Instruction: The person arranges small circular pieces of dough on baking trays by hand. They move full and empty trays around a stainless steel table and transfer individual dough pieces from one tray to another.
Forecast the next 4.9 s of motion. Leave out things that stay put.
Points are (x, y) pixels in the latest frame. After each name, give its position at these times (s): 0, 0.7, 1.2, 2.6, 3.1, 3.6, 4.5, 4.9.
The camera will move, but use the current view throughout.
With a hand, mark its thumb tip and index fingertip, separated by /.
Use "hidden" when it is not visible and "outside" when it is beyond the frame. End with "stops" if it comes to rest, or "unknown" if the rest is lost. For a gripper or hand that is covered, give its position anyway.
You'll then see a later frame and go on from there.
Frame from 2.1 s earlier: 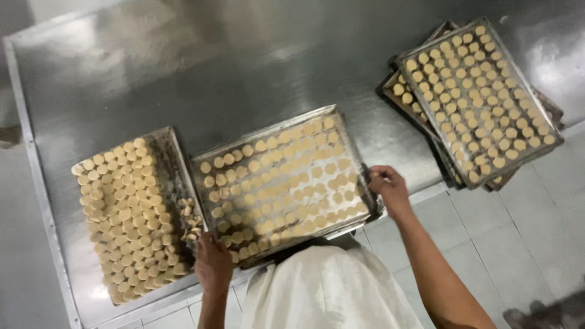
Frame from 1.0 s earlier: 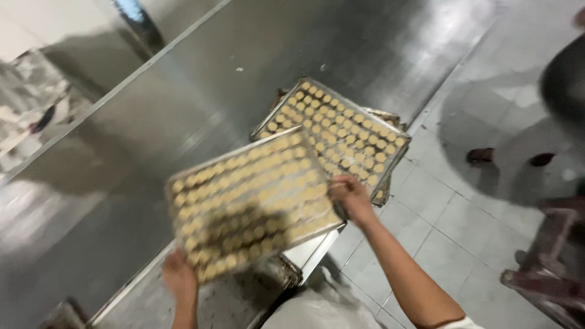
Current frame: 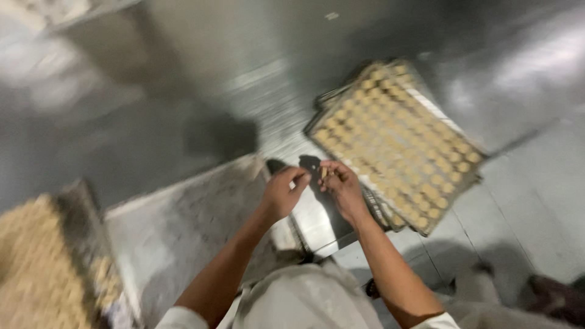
small stack of dough rounds: (324, 174) (279, 226) (293, 258) (240, 294) (258, 281) (225, 298) (193, 308) (180, 313)
left hand: (305, 180)/(304, 178) (271, 231)/(270, 231) (274, 276)/(269, 275) (230, 303)/(233, 302) (228, 290)/(224, 288) (212, 306)/(212, 301) (183, 313)/(187, 308) (168, 320)/(172, 314)
right hand: (326, 177)/(322, 166) (283, 224)/(282, 226) (296, 257)/(296, 259) (242, 294)/(242, 283) (256, 287)/(258, 274) (229, 300)/(230, 288) (198, 308)/(197, 298) (186, 310)/(186, 301)

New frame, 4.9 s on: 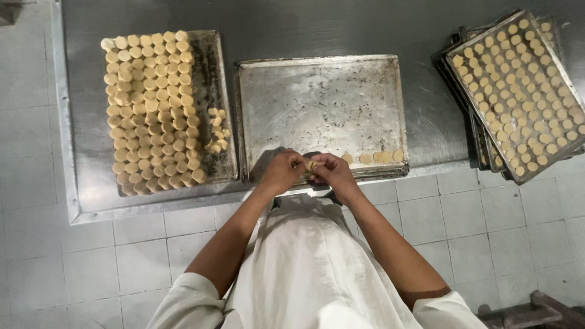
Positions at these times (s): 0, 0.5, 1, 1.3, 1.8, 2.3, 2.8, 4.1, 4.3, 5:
small stack of dough rounds: (311, 166) (299, 163) (286, 166) (286, 165) (279, 166) (274, 166) (276, 154) hidden hidden hidden
left hand: (307, 166)/(306, 164) (281, 162)/(275, 165) (265, 165)/(266, 165) (266, 165)/(262, 167) (270, 167)/(271, 166) (270, 168)/(268, 167) (274, 156)/(272, 155) (237, 172)/(235, 171) (240, 171)/(239, 169) (138, 116)/(112, 104)
right hand: (315, 167)/(312, 161) (298, 166)/(296, 159) (292, 164)/(289, 158) (289, 165)/(287, 157) (282, 168)/(281, 161) (278, 168)/(277, 159) (281, 157)/(282, 156) (300, 215)/(298, 192) (300, 209)/(298, 188) (228, 182)/(215, 168)

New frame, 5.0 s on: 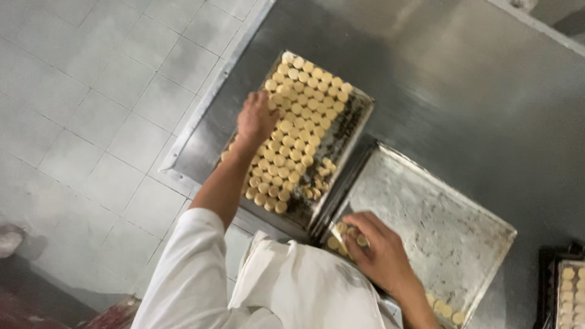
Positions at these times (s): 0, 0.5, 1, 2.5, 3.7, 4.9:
small stack of dough rounds: hidden hidden (287, 118) (387, 239) (398, 247) (424, 255)
left hand: (278, 113)/(266, 93) (282, 101)/(280, 84) (290, 119)/(296, 115) (370, 226)/(367, 225) (397, 243)/(394, 240) (418, 249)/(415, 245)
right hand: (345, 235)/(344, 217) (315, 211)/(313, 196) (325, 193)/(324, 180) (389, 237)/(385, 232) (402, 249)/(402, 242) (423, 258)/(427, 250)

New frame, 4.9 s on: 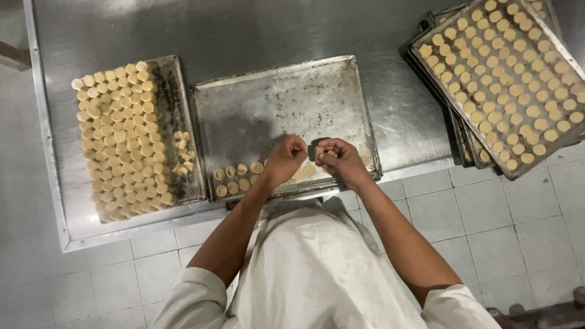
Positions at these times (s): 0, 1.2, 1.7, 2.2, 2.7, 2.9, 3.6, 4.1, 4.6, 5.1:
small stack of dough rounds: (320, 153) (320, 153) (315, 157) (323, 158) (348, 148) (359, 144) (375, 144) (370, 146) (375, 138) (359, 124)
left hand: (306, 152)/(304, 151) (299, 148)/(300, 147) (298, 154)/(292, 157) (320, 156)/(318, 158) (323, 152)/(318, 153) (328, 148)/(320, 149) (349, 139)/(346, 140) (365, 142)/(365, 142) (359, 130)/(360, 130) (342, 124)/(342, 125)
right hand: (321, 156)/(320, 147) (321, 153)/(324, 153) (316, 157)/(319, 158) (325, 157)/(327, 159) (341, 155)/(343, 154) (354, 152)/(354, 141) (374, 146)/(376, 138) (377, 147)/(374, 142) (380, 139)/(379, 134) (361, 125)/(363, 126)

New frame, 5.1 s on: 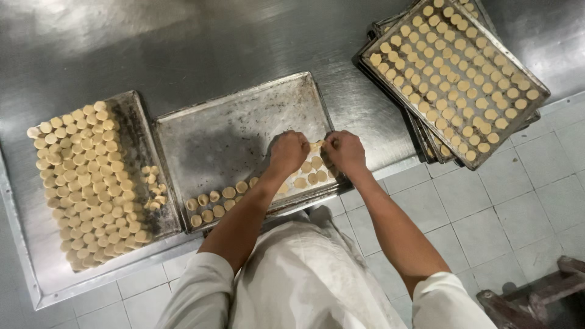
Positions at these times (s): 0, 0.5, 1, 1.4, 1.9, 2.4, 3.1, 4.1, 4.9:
small stack of dough rounds: (323, 143) (321, 145) (328, 146) (331, 158) (336, 151) (330, 153) (329, 152) (308, 156) hidden
left hand: (306, 145)/(306, 146) (316, 141)/(317, 144) (324, 149)/(322, 150) (318, 143)/(319, 147) (306, 143)/(304, 141) (326, 154)/(326, 156) (327, 152)/(326, 153) (294, 161)/(290, 160) (146, 234)/(147, 231)
right hand: (324, 144)/(327, 144) (323, 143)/(320, 146) (330, 151)/(328, 142) (334, 147)/(332, 146) (340, 154)/(333, 144) (334, 153)/(333, 156) (332, 152)/(331, 155) (316, 153)/(309, 159) (174, 206)/(173, 200)

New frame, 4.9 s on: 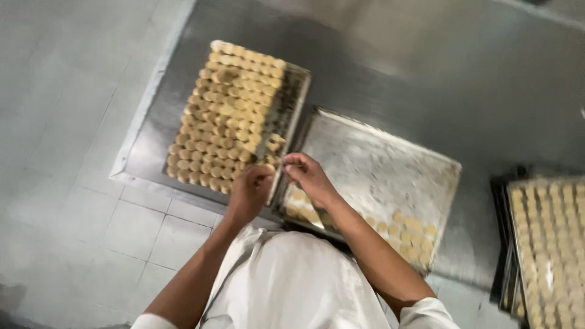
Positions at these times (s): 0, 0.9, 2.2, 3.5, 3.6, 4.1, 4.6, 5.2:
small stack of dough rounds: (228, 76) (208, 69) (329, 179) (351, 199) (350, 198) (362, 200) (373, 202) (371, 200)
left hand: (270, 178)/(270, 176) (228, 73)/(221, 68) (295, 174)/(295, 172) (333, 195)/(332, 193) (332, 192)/(331, 190) (325, 189)/(320, 191) (343, 197)/(344, 191) (346, 193)/(342, 193)
right hand: (291, 167)/(289, 161) (315, 191)/(312, 188) (324, 183)/(322, 172) (339, 196)/(337, 192) (341, 195)/(339, 192) (342, 198)/(346, 198) (357, 204)/(357, 194) (353, 196)/(353, 191)

